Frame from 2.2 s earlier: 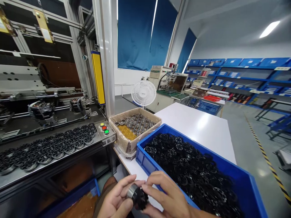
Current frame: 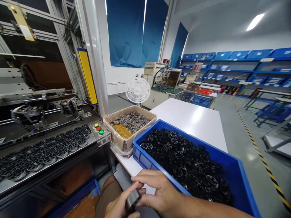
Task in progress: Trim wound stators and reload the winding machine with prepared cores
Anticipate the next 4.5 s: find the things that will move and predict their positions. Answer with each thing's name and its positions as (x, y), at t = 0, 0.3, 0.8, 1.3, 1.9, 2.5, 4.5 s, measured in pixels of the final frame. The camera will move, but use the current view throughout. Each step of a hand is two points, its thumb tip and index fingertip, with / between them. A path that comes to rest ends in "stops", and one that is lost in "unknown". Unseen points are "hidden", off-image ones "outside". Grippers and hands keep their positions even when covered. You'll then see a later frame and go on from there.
silver metal stator core: (132, 200) (120, 180) (110, 189) (106, 191) (123, 194) (129, 199) hidden
black plastic stator end cap: hidden hidden hidden hidden (137, 192) (134, 200) hidden
right hand: (133, 209)/(128, 182) (160, 152)/(158, 149) (167, 155)/(167, 152) (171, 151)/(164, 149) (144, 181)/(137, 181) (141, 200)/(133, 192) unknown

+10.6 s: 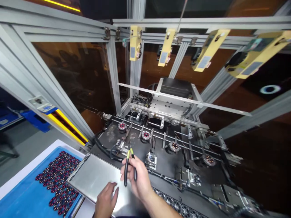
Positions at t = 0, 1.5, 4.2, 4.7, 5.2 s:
cutting pliers with green and black handles: (130, 157) (151, 178) outside (126, 194) (125, 194)
right hand: (130, 158)/(125, 161) (149, 202)/(144, 187) outside (125, 211)/(128, 188) (148, 195)/(145, 185)

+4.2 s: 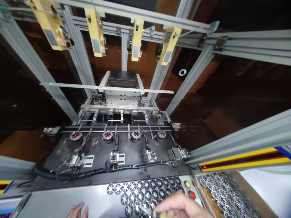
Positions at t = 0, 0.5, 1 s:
cutting pliers with green and black handles: (158, 215) (91, 208) (90, 209)
right hand: outside/(153, 212) outside/(99, 196) (115, 193)/(112, 184)

